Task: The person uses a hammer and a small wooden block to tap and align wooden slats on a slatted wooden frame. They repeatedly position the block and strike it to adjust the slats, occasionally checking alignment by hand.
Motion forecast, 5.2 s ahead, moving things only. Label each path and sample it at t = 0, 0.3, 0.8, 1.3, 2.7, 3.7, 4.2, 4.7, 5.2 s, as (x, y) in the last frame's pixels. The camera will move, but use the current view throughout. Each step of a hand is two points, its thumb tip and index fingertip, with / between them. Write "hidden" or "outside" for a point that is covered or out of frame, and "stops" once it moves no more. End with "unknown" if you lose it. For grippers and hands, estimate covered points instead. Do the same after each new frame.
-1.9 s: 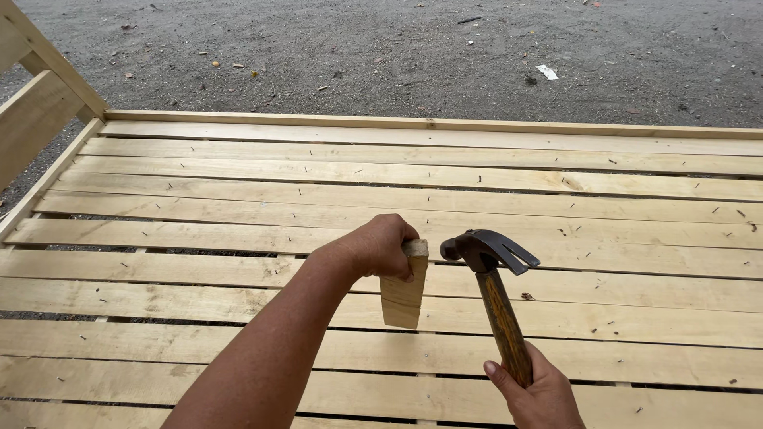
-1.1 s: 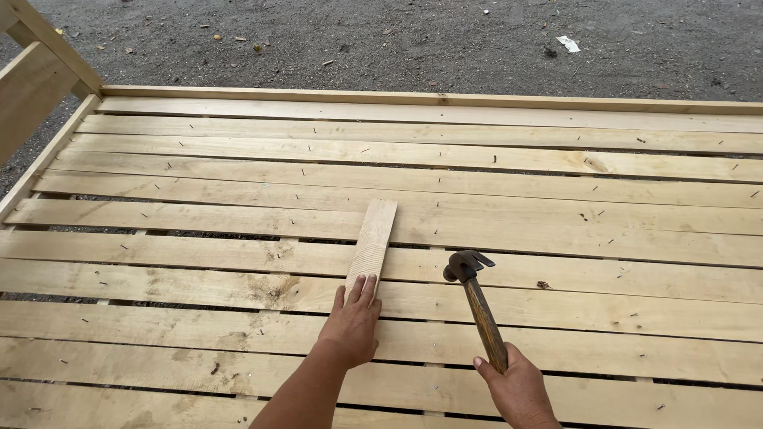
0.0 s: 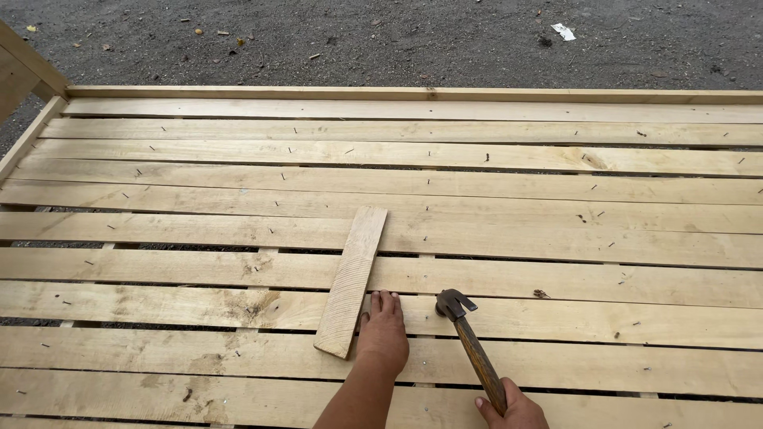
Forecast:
claw hammer with wooden handle: (471, 346) (478, 341) (462, 343) (479, 323) (488, 328) (475, 289) (474, 281) (482, 270) (492, 279)
small wooden block: (352, 281) (352, 281) (352, 281) (352, 281) (352, 281) (352, 281) (352, 281) (358, 267) (389, 264)
left hand: (395, 330)/(392, 292) (393, 333)/(395, 298) (395, 336)/(396, 300) (391, 323)/(398, 296) (390, 324)/(403, 297) (390, 330)/(405, 302) (402, 332)/(399, 308) (362, 308)/(358, 263) (411, 308)/(394, 264)
right hand: (477, 398)/(490, 397) (481, 394)/(492, 392) (473, 399)/(485, 400) (468, 369)/(487, 380) (473, 365)/(492, 375) (469, 335)/(482, 336) (467, 329)/(481, 338) (471, 310)/(485, 318) (470, 320)/(488, 334)

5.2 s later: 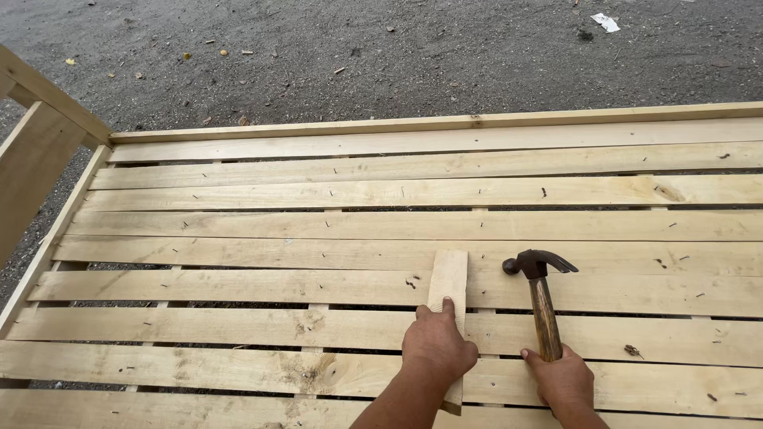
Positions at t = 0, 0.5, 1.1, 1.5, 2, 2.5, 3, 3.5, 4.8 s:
claw hammer with wooden handle: (542, 306) (537, 307) (511, 315) (508, 318) (513, 319) (517, 305) (517, 302) (520, 301) (494, 177)
small wooden block: (447, 322) (469, 307) (449, 307) (451, 231) (457, 205) (451, 228) (454, 215) (439, 211) (443, 213)
left hand: (465, 353)/(441, 301) (482, 297)/(466, 285) (455, 287)/(447, 290) (433, 204)/(450, 217) (467, 189)/(448, 193) (468, 182)/(455, 200) (465, 204)/(439, 170) (439, 192)/(420, 159) (445, 195)/(431, 182)
right hand: (521, 351)/(541, 365) (515, 348)/(534, 360) (493, 353)/(514, 350) (488, 354)/(510, 346) (497, 359)/(522, 354) (505, 352)/(527, 345) (509, 353)/(525, 361) (514, 354)/(528, 357) (480, 244)/(499, 245)

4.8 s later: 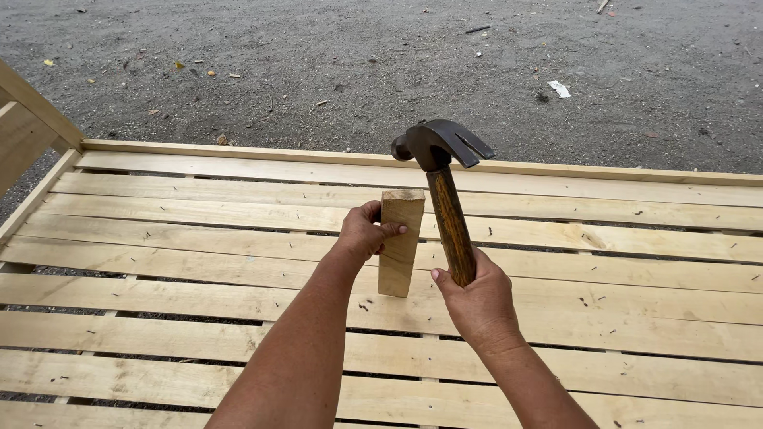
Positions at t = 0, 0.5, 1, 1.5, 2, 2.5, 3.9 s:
claw hammer with wooden handle: (448, 214) (442, 235) (459, 237) (468, 311) (478, 329) (483, 333) (484, 333)
small wooden block: (399, 243) (401, 251) (403, 265) (395, 310) (338, 378) stops
left hand: (406, 228)/(395, 214) (408, 241)/(402, 225) (409, 266)/(405, 241) (416, 304)/(411, 284) (425, 361)/(419, 338) (412, 347)/(410, 306) (390, 336)/(412, 304)
right hand: (430, 274)/(448, 277) (439, 290)/(454, 281) (450, 297)/(465, 290) (453, 353)/(469, 359) (451, 356)/(465, 364) (465, 346)/(495, 324) (435, 330)/(437, 344)

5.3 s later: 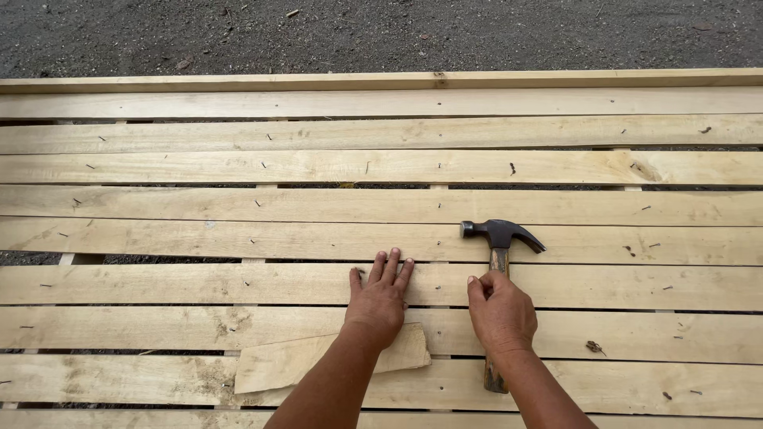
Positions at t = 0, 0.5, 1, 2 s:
claw hammer with wooden handle: (498, 292) (495, 298) (471, 316) (490, 307)
left hand: (400, 299)/(411, 260) (397, 299)/(394, 258) stops
right hand: (470, 285)/(478, 297) (468, 313)/(472, 317) (460, 349)/(472, 345) (476, 349)/(487, 351)

